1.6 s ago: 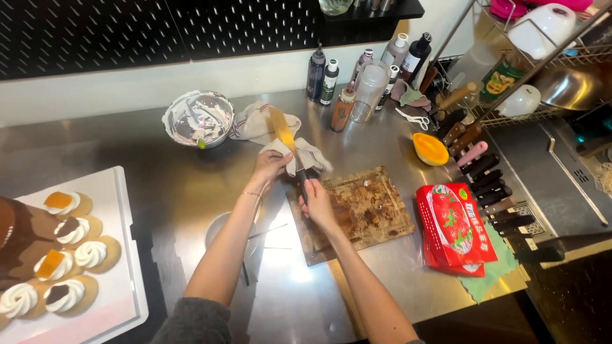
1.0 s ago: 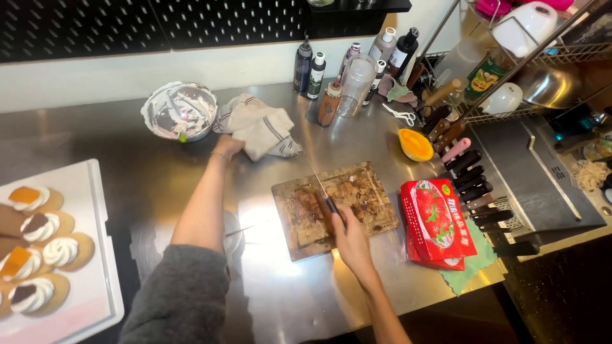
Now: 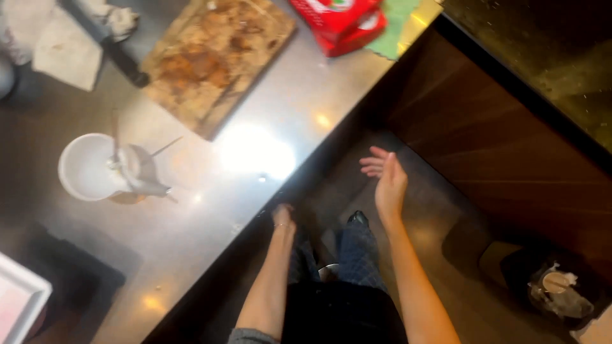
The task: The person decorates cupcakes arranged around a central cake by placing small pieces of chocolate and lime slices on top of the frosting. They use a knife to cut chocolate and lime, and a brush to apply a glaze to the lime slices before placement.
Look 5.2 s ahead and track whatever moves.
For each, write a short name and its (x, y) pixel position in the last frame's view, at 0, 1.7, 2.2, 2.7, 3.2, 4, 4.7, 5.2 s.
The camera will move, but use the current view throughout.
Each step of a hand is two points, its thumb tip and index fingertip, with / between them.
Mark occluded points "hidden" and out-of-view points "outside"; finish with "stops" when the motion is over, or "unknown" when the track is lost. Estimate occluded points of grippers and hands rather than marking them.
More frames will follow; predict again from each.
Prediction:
metal bowl of yellow batter with spatula: hidden (290, 158) (290, 158) (274, 133) (304, 143) (286, 126) (321, 126) (316, 149)
clear plastic bag of limes: hidden hidden hidden hidden hidden hidden (268, 148) (282, 163)
left hand: (293, 205)/(298, 201) (324, 102)/(312, 89) (241, 133)/(230, 139) (291, 193)/(290, 191) (241, 109)/(230, 104) (239, 103)/(236, 102) (258, 146)/(264, 144) unknown

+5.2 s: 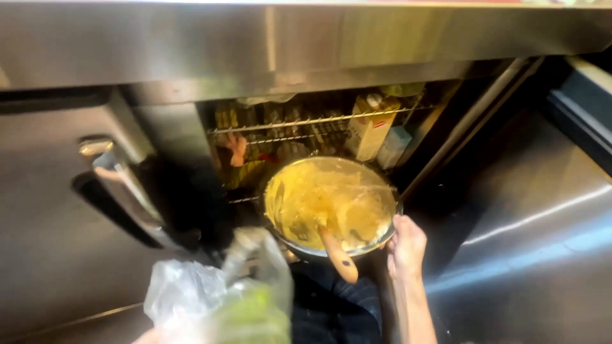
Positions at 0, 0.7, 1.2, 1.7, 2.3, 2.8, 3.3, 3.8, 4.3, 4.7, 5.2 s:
clear plastic bag of limes: (266, 198) (272, 248) (298, 146) (331, 149) (323, 144) (321, 152) (319, 155) (321, 152) (318, 163) stops
right hand: (394, 215)/(390, 224) (320, 142)/(316, 149) (331, 149)/(336, 142) (337, 157)/(352, 147) (342, 164)/(348, 151) (306, 162)/(315, 147) (337, 186)/(336, 179) (321, 173)/(316, 167) (315, 160)/(329, 173) (316, 160)/(321, 169) (308, 167)/(322, 170)

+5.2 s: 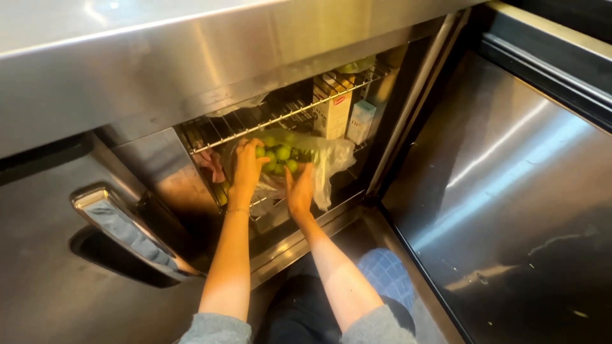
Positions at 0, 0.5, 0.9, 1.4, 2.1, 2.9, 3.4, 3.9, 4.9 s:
stainless steel fridge door: (502, 177) (502, 177) (502, 177) (534, 162) (493, 90) hidden hidden hidden hidden
small green lime: hidden hidden (273, 168) (472, 102) hidden outside outside outside outside
left hand: (271, 159)/(263, 145) (275, 153)/(259, 147) (269, 160)/(280, 157) (490, 84)/(464, 98) unknown
right hand: (284, 168)/(299, 167) (289, 160)/(301, 156) (298, 168)/(308, 151) outside (550, 37)/(602, 22) outside outside outside outside

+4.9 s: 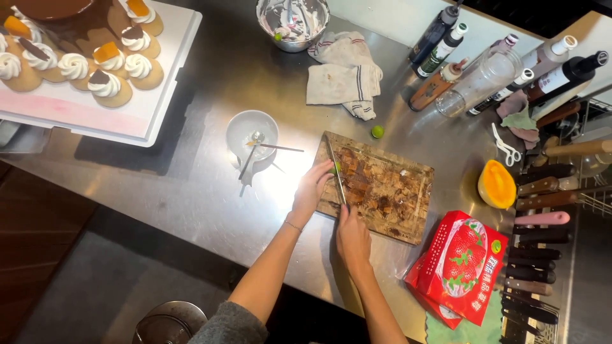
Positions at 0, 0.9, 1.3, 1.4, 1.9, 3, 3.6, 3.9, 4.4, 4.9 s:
long knife with black handle: (338, 180) (367, 190) (349, 199) (346, 197) (337, 180) (227, 155) (7, 297) outside outside outside
left hand: (333, 174)/(334, 162) (347, 168)/(343, 156) (334, 179)/(333, 166) (333, 178)/(333, 166) (333, 175)/(333, 167) outside outside outside outside outside
right hand: (341, 207)/(346, 214) (379, 224)/(376, 235) (362, 233)/(361, 243) (360, 234)/(360, 245) (344, 208)/(350, 213) (243, 228)/(242, 227) (68, 336)/(89, 336) outside outside outside

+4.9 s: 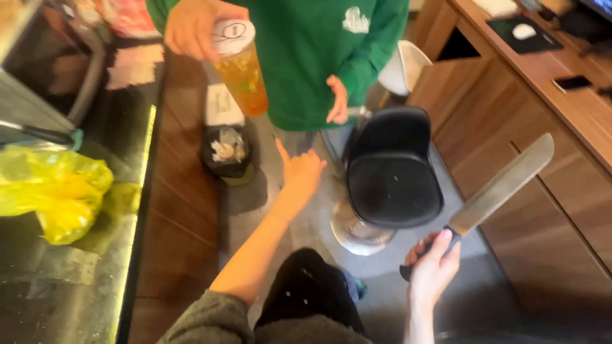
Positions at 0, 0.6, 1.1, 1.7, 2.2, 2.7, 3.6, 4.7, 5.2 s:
long knife with black handle: (488, 200) (478, 185) (488, 188) (479, 184) (482, 183) (481, 175) (507, 189) (505, 194) (507, 195)
left hand: (328, 161)/(312, 167) (289, 81)/(267, 105) (290, 69)/(271, 94) (279, 52)/(261, 82) (272, 41)/(254, 71) (263, 7)/(258, 35) (418, 140)/(455, 113) (415, 98)/(415, 82) (418, 93)/(421, 74)
right hand: (449, 234)/(430, 241) (443, 219)/(426, 225) (449, 221)/(430, 227) (445, 216)/(425, 222) (445, 214)/(426, 220) (443, 206)/(426, 211) (466, 216)/(441, 219) (468, 223)/(441, 229) (468, 224)/(443, 229)

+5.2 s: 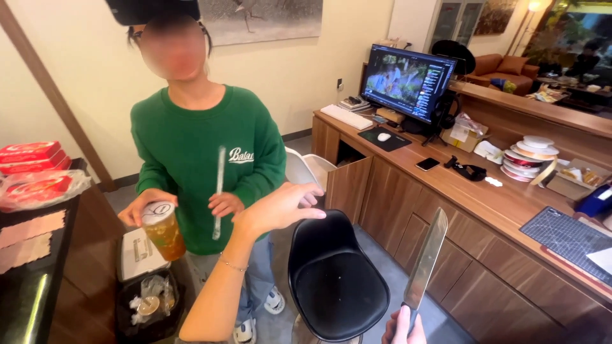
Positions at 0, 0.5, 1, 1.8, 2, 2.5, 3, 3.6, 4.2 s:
long knife with black handle: (423, 270) (464, 318) outside outside hidden outside hidden hidden outside
left hand: (324, 215)/(322, 197) (372, 188)/(369, 173) (504, 203)/(510, 194) unknown

